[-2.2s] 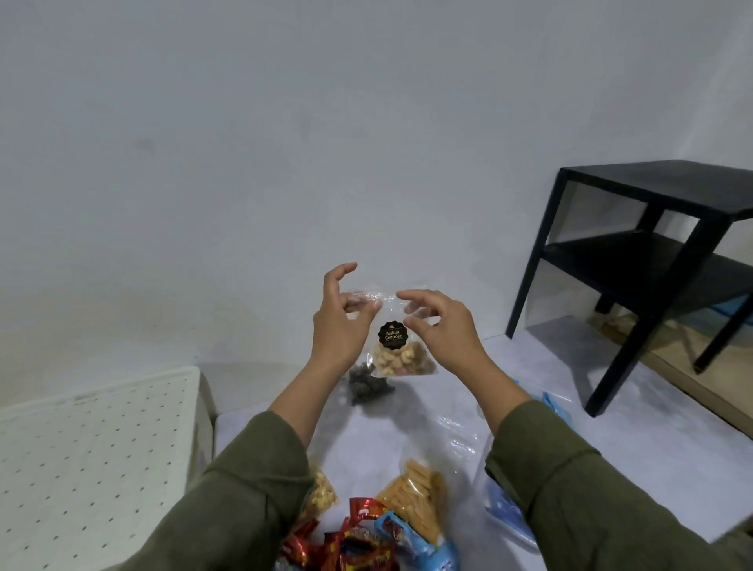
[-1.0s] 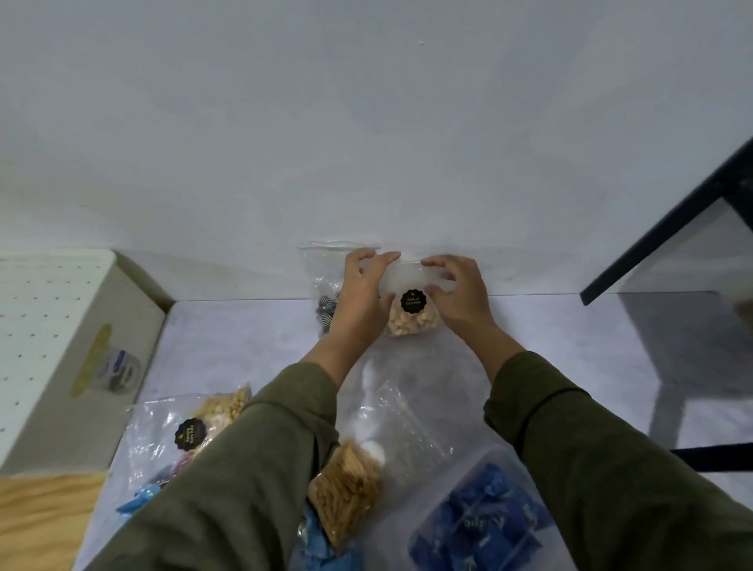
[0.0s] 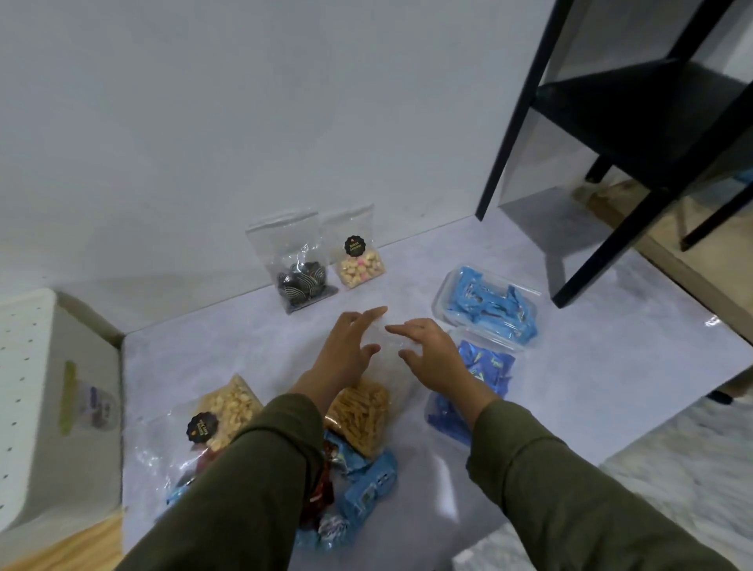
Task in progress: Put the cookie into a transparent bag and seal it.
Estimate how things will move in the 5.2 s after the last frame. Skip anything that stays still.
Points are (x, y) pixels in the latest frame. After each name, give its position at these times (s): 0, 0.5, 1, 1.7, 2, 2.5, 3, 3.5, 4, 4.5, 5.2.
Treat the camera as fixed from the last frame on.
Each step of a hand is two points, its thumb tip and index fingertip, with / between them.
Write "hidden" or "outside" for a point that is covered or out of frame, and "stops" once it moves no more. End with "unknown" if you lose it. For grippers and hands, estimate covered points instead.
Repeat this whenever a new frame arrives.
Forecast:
clear bag of orange stick cookies: (364, 404) (354, 358) (300, 316) (247, 312) (249, 340) (260, 331) (275, 305) (266, 315) (261, 320) (236, 298) (218, 311)
left hand: (377, 344)/(383, 305) (351, 294)/(354, 271) (269, 255)/(281, 258) (206, 249)/(218, 249) (213, 244)/(226, 245) (210, 248)/(230, 244) (227, 244)/(247, 249) (247, 216)/(240, 218) (248, 217)/(235, 234) (236, 217)/(227, 219) (226, 226)/(208, 209)
right hand: (400, 348)/(389, 324) (379, 304)/(369, 278) (295, 249)/(293, 254) (254, 251)/(257, 257) (241, 251)/(250, 254) (261, 256)/(269, 262) (287, 254)/(286, 259) (291, 227)/(270, 225) (287, 226)/(282, 232) (264, 214)/(270, 226) (260, 235)/(251, 237)

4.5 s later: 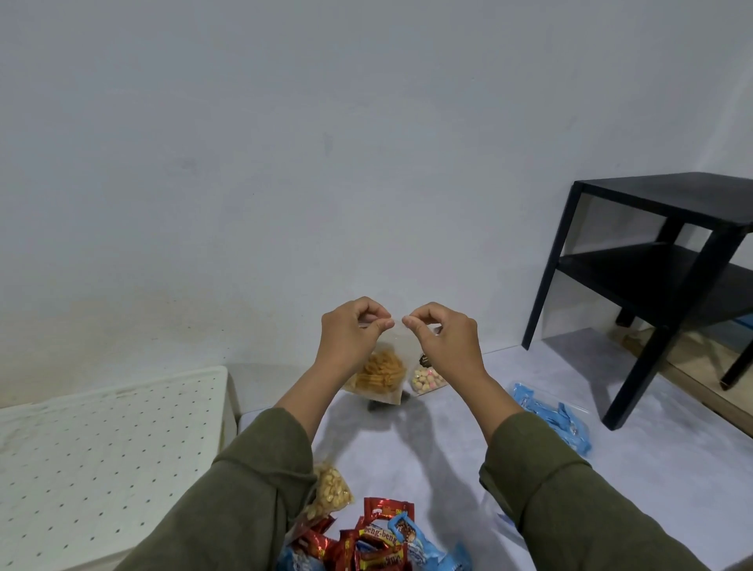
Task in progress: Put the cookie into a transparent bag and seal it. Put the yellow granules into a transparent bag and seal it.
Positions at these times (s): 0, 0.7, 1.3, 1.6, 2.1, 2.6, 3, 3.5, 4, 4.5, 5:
clear bag of orange stick cookies: (381, 365) (372, 372) (366, 375) (351, 385) (381, 408) (388, 398) (385, 389) (386, 413) stops
clear bag of yellow granules: (326, 493) (326, 493) (326, 493) (326, 493) (326, 493) (326, 493) (326, 493) (326, 493) (311, 494) (323, 483) (361, 461)
left hand: (391, 318)/(388, 318) (389, 322)/(381, 313) (372, 327)/(372, 318) (359, 331)/(366, 325) (356, 346)/(360, 342) (376, 387)/(381, 360) (376, 378)/(371, 353) (328, 417)/(317, 390) (285, 488)/(282, 465) (301, 454)/(313, 446) (334, 419)/(340, 419)
right hand: (406, 317)/(408, 324) (404, 328)/(401, 328) (401, 325)/(382, 322) (385, 341)/(375, 322) (400, 368)/(380, 359) (403, 373)/(389, 365) (398, 359)/(388, 353) (361, 407)/(358, 379) (292, 524)/(302, 477) (312, 499)/(316, 468) (371, 418)/(363, 413)

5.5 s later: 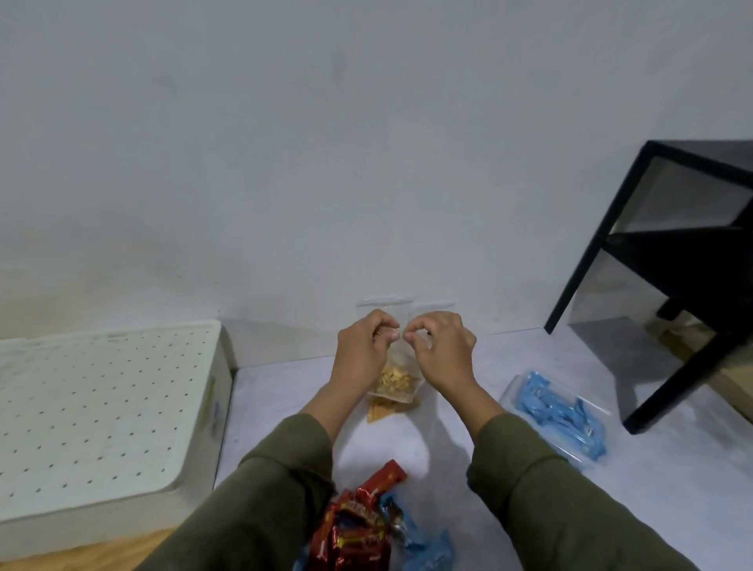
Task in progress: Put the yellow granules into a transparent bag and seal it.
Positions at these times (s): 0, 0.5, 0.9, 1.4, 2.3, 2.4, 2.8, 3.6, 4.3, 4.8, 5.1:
clear bag of yellow granules: (397, 374) (410, 351) (406, 355) (405, 362) (402, 328) (402, 327) (399, 330) (387, 334) (424, 360) (453, 356) (443, 357)
left hand: (388, 332)/(396, 328) (399, 310)/(406, 314) (393, 309)/(400, 312) (402, 305)/(408, 306) (398, 280)/(402, 280) (408, 277)/(403, 276) (405, 285)/(401, 278) (395, 287)/(394, 282) (418, 324)/(415, 293) (430, 350)/(444, 324) (418, 355)/(425, 325)
right hand: (408, 331)/(404, 334) (420, 312)/(415, 316) (421, 317)/(420, 321) (423, 308)/(425, 312) (426, 289)/(419, 286) (424, 291)/(419, 289) (418, 288)/(414, 292) (427, 298)/(404, 293) (451, 343)/(434, 327) (466, 339)/(451, 325) (447, 342)/(439, 327)

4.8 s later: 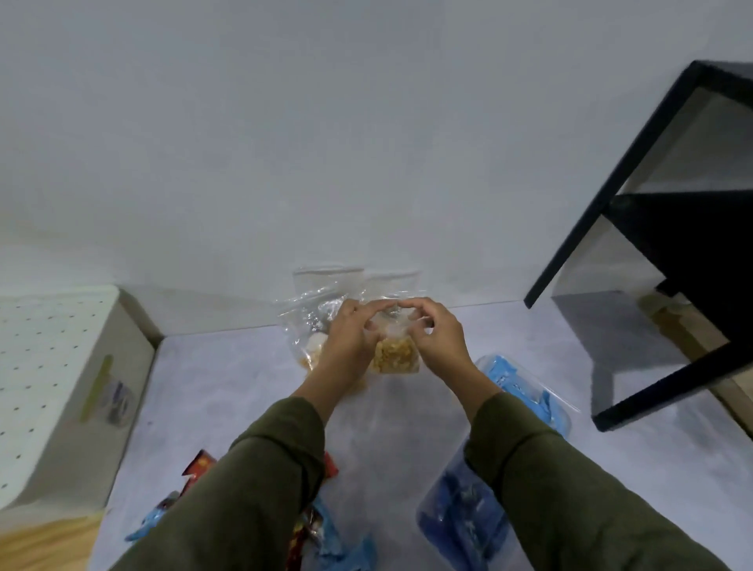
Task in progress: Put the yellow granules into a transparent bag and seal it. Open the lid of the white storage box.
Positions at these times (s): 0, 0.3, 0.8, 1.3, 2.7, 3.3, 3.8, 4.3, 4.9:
clear bag of yellow granules: (395, 346) (388, 345) (379, 348) stops
white perforated storage box lid: (29, 383) (29, 383) (29, 383) (29, 383) outside outside outside outside outside
left hand: (373, 334)/(392, 303) (364, 336)/(375, 300) (300, 320)/(281, 283) outside outside outside outside outside outside
right hand: (417, 324)/(400, 307) (399, 322)/(392, 304) (319, 324)/(318, 289) (62, 458)/(69, 394) outside outside outside outside outside

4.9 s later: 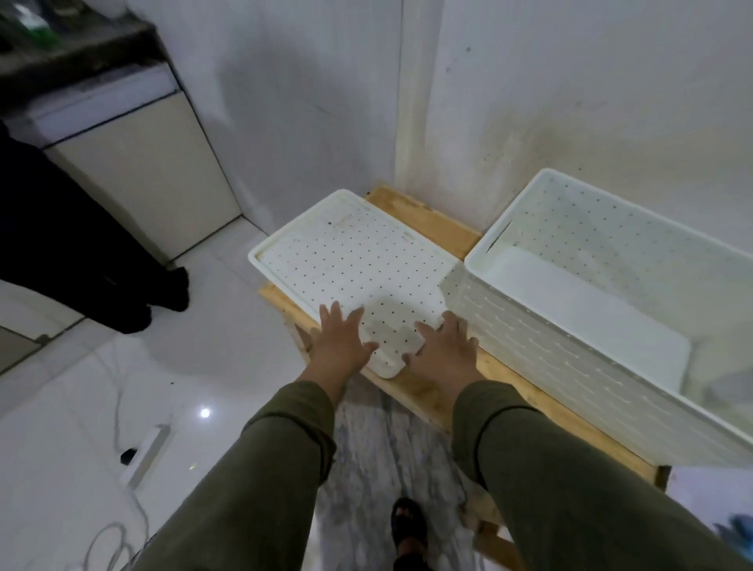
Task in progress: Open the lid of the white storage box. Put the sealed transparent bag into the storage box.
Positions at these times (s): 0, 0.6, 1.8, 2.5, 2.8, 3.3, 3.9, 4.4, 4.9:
clear bag of orange stick cookies: outside outside outside outside outside outside outside (653, 286) (608, 307)
clear bag of yellow granules: outside outside outside outside outside outside outside (750, 319) (667, 323)
left hand: (377, 339)/(359, 301) (542, 440)/(530, 360) outside outside outside outside outside (694, 256)/(727, 222) (638, 277)/(666, 256)
right hand: (403, 349)/(417, 319) (587, 483)/(628, 438) outside outside outside outside outside outside (728, 306)/(721, 276)

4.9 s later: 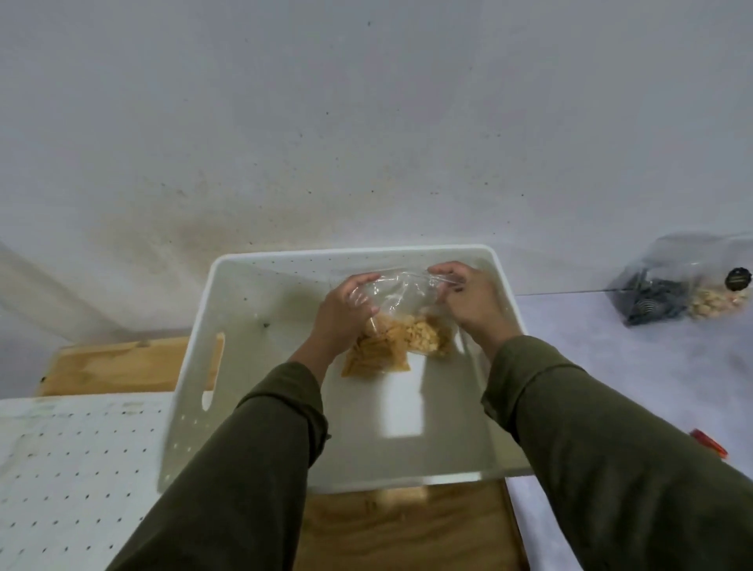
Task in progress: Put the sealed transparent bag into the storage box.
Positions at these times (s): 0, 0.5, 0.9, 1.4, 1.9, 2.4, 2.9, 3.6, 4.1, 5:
clear bag of white and pink round snacks: (722, 291) (722, 291) (722, 291) (722, 291) (722, 291) (722, 291) (722, 296) outside outside (443, 359)
clear bag of dark striped cookies: (657, 291) (657, 291) (657, 291) (657, 291) (657, 291) (657, 291) (662, 295) (685, 290) (651, 299) (375, 364)
left hand: (375, 309)/(382, 279) (379, 292)/(374, 265) (435, 279)/(416, 228) (648, 317)/(613, 253) outside (716, 305)/(695, 270) (691, 288)/(678, 260) (708, 272)/(734, 233) (729, 264)/(734, 210) (375, 343)/(386, 304)
right hand: (449, 293)/(428, 272) (445, 274)/(433, 261) (481, 282)/(486, 239) (712, 312)/(706, 261) outside outside (743, 284)/(733, 268) outside outside (445, 329)/(427, 318)

